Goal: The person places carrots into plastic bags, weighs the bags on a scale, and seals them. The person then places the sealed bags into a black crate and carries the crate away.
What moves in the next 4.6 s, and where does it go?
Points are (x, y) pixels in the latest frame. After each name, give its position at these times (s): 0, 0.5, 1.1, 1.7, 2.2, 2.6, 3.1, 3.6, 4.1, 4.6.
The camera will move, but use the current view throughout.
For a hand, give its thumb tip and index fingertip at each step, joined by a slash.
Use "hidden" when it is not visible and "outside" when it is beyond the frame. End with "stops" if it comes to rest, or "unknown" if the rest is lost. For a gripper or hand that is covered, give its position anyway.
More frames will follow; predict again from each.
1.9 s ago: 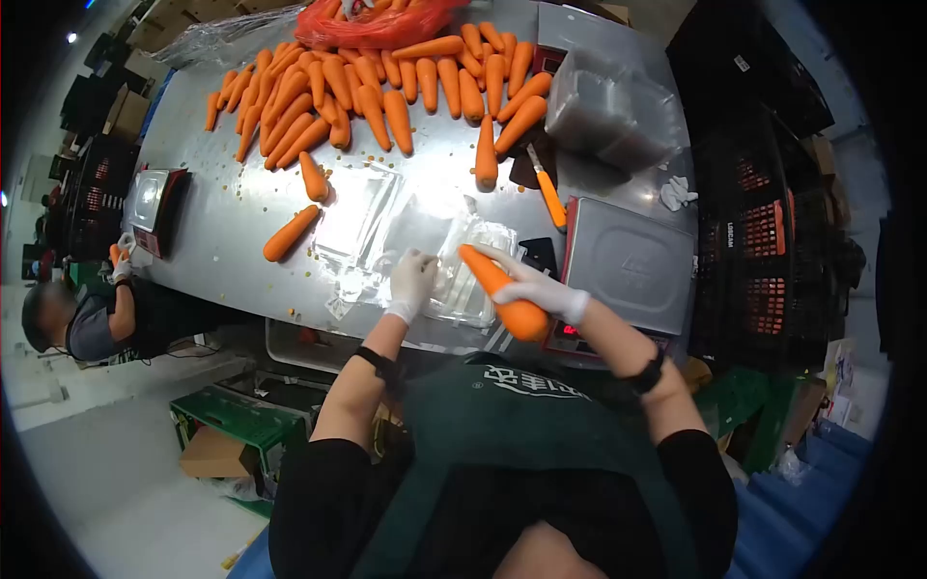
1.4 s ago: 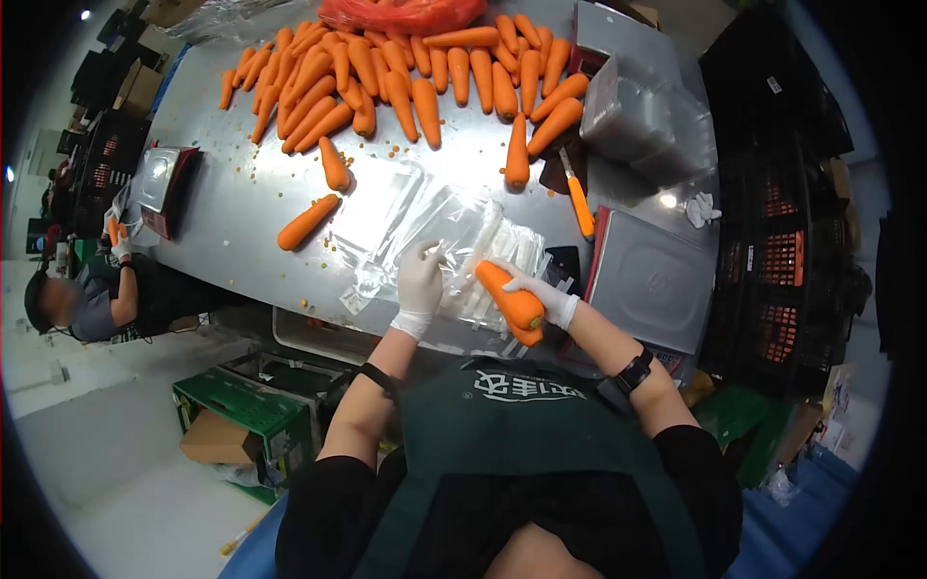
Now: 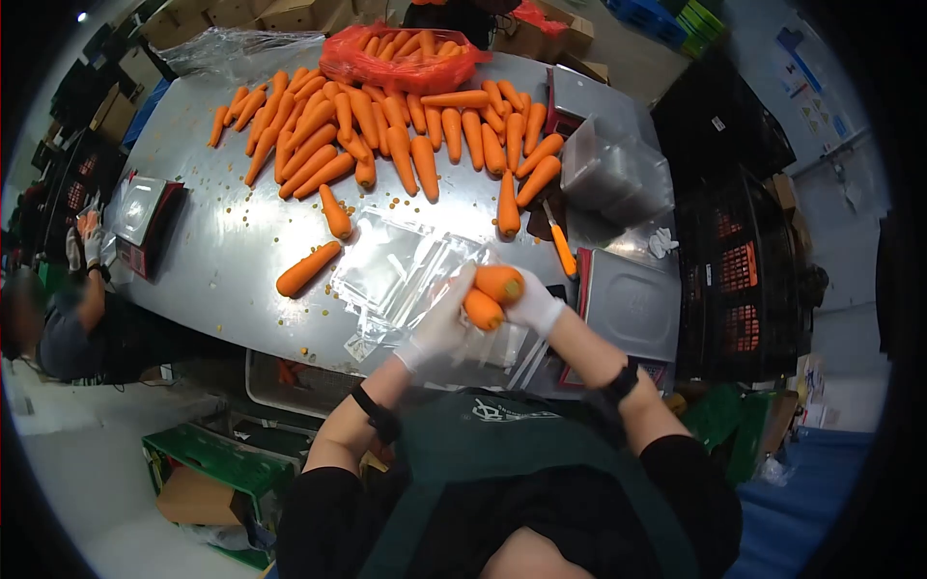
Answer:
pair of carrots: (491, 294) (456, 234) (448, 237) (467, 231) (657, 263) (641, 295) (641, 295) (641, 295) (617, 329) (623, 326)
clear plastic bag: (461, 297) (455, 249) (454, 242) (483, 233) (668, 277) (646, 311) (645, 315) (637, 318) (628, 328) (639, 321)
left hand: (467, 316)/(475, 270) (430, 250)/(449, 207) (435, 226)/(452, 198) (465, 210)/(499, 198) (684, 262)/(709, 254) (599, 367)/(592, 359) (605, 371)/(609, 380) (572, 359)/(571, 353) (601, 316)/(599, 334) (603, 311)/(602, 334)
right hand: (498, 261)/(473, 266) (492, 237)/(488, 228) (470, 334)/(462, 324) (529, 242)/(531, 242) (721, 311)/(726, 320) (665, 393)/(666, 394) (617, 382)/(619, 377) (624, 445)/(624, 435) (653, 336)/(648, 345) (663, 336)/(681, 304)

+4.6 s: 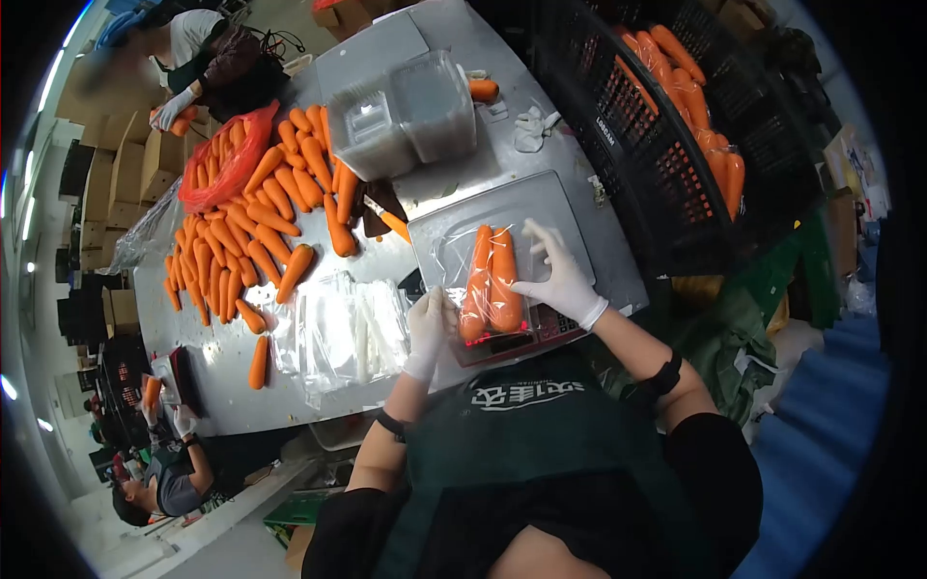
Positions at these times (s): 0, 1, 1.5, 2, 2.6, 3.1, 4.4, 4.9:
pair of carrots: (491, 279) (532, 273) (701, 64) hidden hidden hidden hidden hidden
clear plastic bag: (488, 275) (539, 269) (707, 61) hidden hidden hidden hidden hidden
carrot: (265, 262) (265, 262) (265, 262) (265, 262) (265, 262) (256, 295) (450, 287) (434, 277)
carrot: (295, 271) (295, 271) (295, 271) (295, 271) (295, 271) (295, 271) (295, 271) (465, 244)
left hand: (436, 290)/(450, 313) (502, 272)/(522, 240) (542, 256)/(549, 241) (491, 297)/(480, 261) (291, 295)/(281, 285) (275, 304)/(256, 296) (433, 306)/(432, 302) (363, 366)/(357, 356)
right hand: (519, 283)/(528, 226) (595, 288)/(568, 236) (728, 77)/(720, 80) (649, 29)/(633, 15) (358, 349)/(355, 345) (286, 302)/(275, 292) (510, 246)/(505, 207) (452, 301)/(413, 267)

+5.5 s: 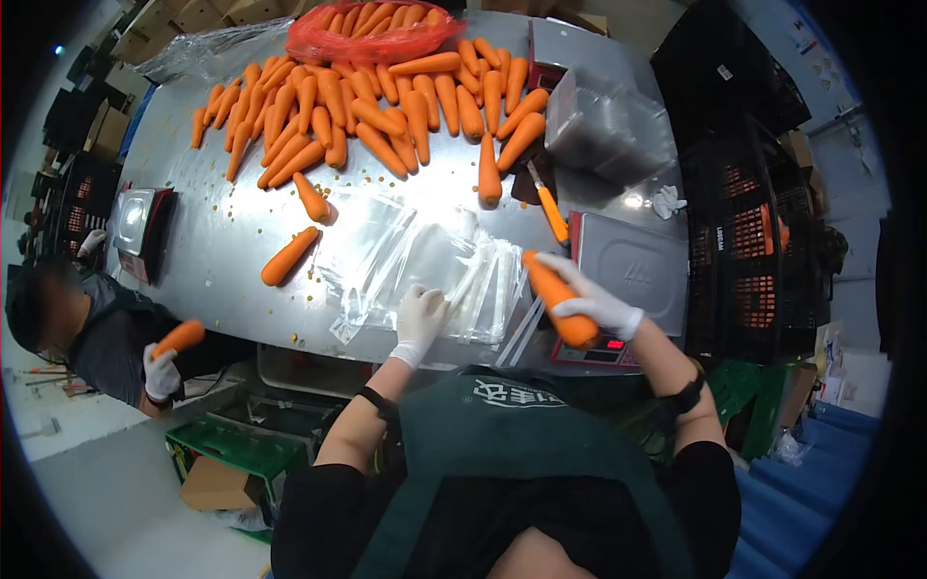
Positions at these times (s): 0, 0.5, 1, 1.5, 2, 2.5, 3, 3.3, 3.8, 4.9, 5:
carrot: (561, 301) (490, 308) (480, 308) (445, 221) (505, 207) (653, 235) (634, 247) (634, 247) (634, 247) (610, 283) (602, 280)
carrot: (547, 299) (503, 335) (494, 287) (462, 210) (537, 217) (670, 250) (656, 255) (656, 255) (656, 255) (632, 296) (624, 294)
clear plastic bag: (439, 272) (436, 273) (455, 275) (449, 232) (546, 210) (656, 252) (646, 276) (646, 278) (638, 280) stops
left hand: (444, 306)/(437, 295) (411, 281)/(412, 273) (437, 309)/(442, 259) (433, 231)/(456, 212) (560, 153)/(582, 143) (638, 266)/(659, 237) (605, 347)/(607, 347) (603, 328)/(609, 343) (563, 331)/(570, 328) (619, 332)/(640, 283) (619, 325)/(633, 270)
right hand: (556, 314)/(538, 257) (490, 301)/(470, 282) (500, 267)/(473, 263) (483, 241)/(475, 226) (579, 267)/(606, 211) (682, 289)/(691, 292) (631, 361)/(631, 357) (618, 342)/(626, 343) (638, 402)/(633, 399) (637, 316)/(641, 279) (646, 299)/(652, 266)

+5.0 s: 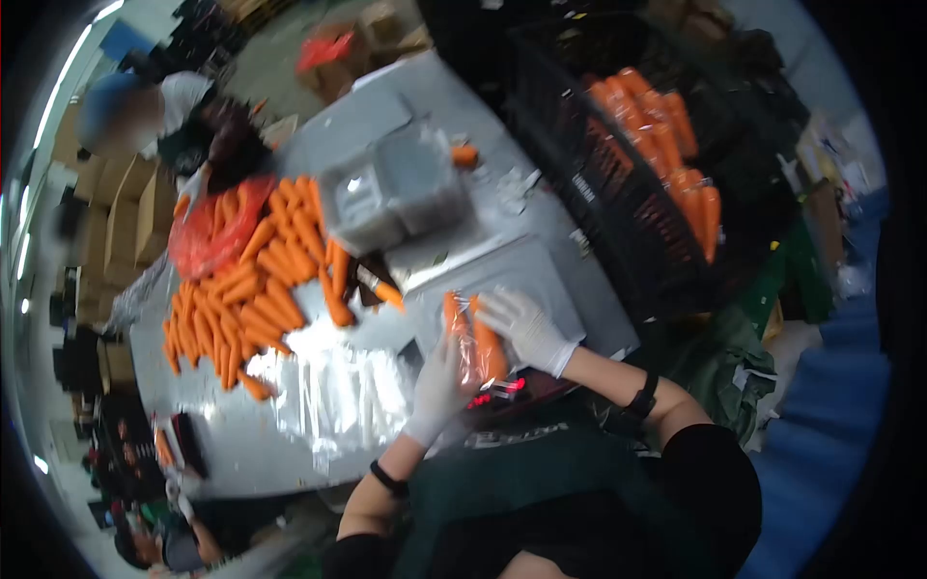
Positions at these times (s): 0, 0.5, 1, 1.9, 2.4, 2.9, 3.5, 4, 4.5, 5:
carrot: (459, 339) (691, 128) (653, 112) hidden hidden hidden hidden hidden hidden hidden
carrot: (488, 339) (731, 139) (687, 136) hidden hidden hidden hidden hidden hidden hidden
clear plastic bag: (472, 334) (723, 126) (674, 119) hidden hidden hidden hidden hidden hidden hidden
pair of carrots: hidden hidden hidden (268, 304) (267, 312) (400, 357) (444, 351) (445, 337) (408, 439) (414, 436)
left hand: (481, 381)/(455, 329) (495, 367)/(505, 346) (475, 376)/(462, 344) (294, 308)/(267, 311) (273, 325)/(283, 312) (401, 372)/(404, 322) (370, 417)/(365, 413) (370, 419)/(365, 420) (373, 430)/(372, 426) (354, 432)/(344, 422)
right hand: (502, 337)/(476, 310) (720, 183)/(722, 155) (687, 108)/(682, 94) (447, 341)/(436, 323) (444, 353)/(434, 324) (415, 363)/(373, 324) (453, 338)/(421, 303) (461, 364)/(418, 354) (392, 452)/(360, 423) (392, 449)/(370, 422)

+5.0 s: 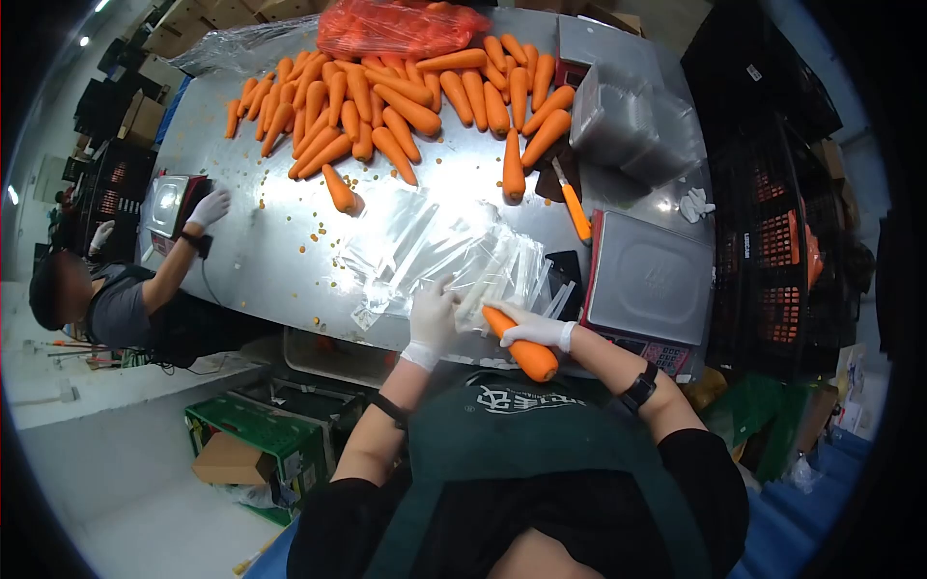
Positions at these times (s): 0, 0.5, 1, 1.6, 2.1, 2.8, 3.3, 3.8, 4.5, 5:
pair of carrots: (520, 343) (531, 331) (506, 255) (687, 231) (652, 258) (652, 258) (652, 258) (652, 258) (634, 297) (632, 290)
clear plastic bag: (471, 282) (487, 286) (502, 270) (694, 241) (675, 282) (658, 287) (655, 289) (660, 292) (650, 294) (650, 290)
left hand: (458, 304)/(457, 288) (494, 331)/(502, 288) (473, 267)/(494, 269) (704, 214)/(727, 187) (621, 339)/(615, 345) (616, 337)/(631, 348) (608, 341)/(611, 361) (605, 354)/(608, 368) (606, 292)/(602, 300) (622, 327)/(656, 280)
right hand: (504, 344)/(484, 303) (529, 296)/(505, 294) (550, 286)/(533, 264) (748, 268)/(745, 259) (646, 397)/(648, 375) (616, 390)/(621, 387) (618, 370)/(626, 364) (631, 453)/(629, 446) (680, 333)/(688, 318) (672, 307)/(681, 274)

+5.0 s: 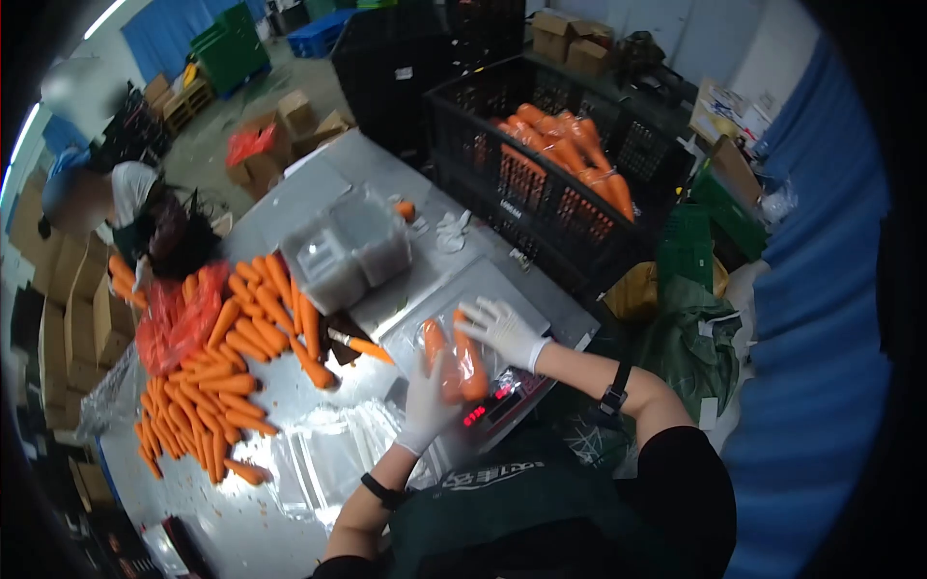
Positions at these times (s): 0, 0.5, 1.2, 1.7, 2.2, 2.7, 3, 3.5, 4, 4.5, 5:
pair of carrots: (455, 359) (608, 130) hidden hidden hidden hidden hidden hidden hidden hidden hidden
clear plastic bag: (453, 355) (613, 125) hidden hidden hidden hidden hidden hidden hidden hidden hidden
carrot: hidden hidden hidden (231, 410) (218, 383) (295, 364) (383, 334) (423, 334) (433, 347) (433, 347) (411, 359)
carrot: hidden hidden hidden (228, 377) (228, 377) (228, 377) (255, 380) (341, 384) (427, 367) (427, 367) (420, 376)
left hand: (463, 400)/(443, 350) (510, 317)/(526, 297) (475, 380)/(450, 351) (309, 432)/(303, 424) (241, 368)/(228, 394) (293, 380)/(292, 364) (234, 375)/(227, 367) (344, 399)/(341, 375) (405, 384)/(393, 366) (413, 403)/(404, 387) (370, 479)/(363, 477)
right hand: (486, 341)/(461, 318) (618, 165)/(616, 145) (600, 111)/(595, 97) (445, 383)/(426, 358) (423, 370)/(411, 354) (314, 360)/(313, 363) (405, 333)/(405, 324) (438, 344)/(437, 312) (491, 318)/(481, 298) (437, 350)/(418, 319) (424, 381)/(390, 357)

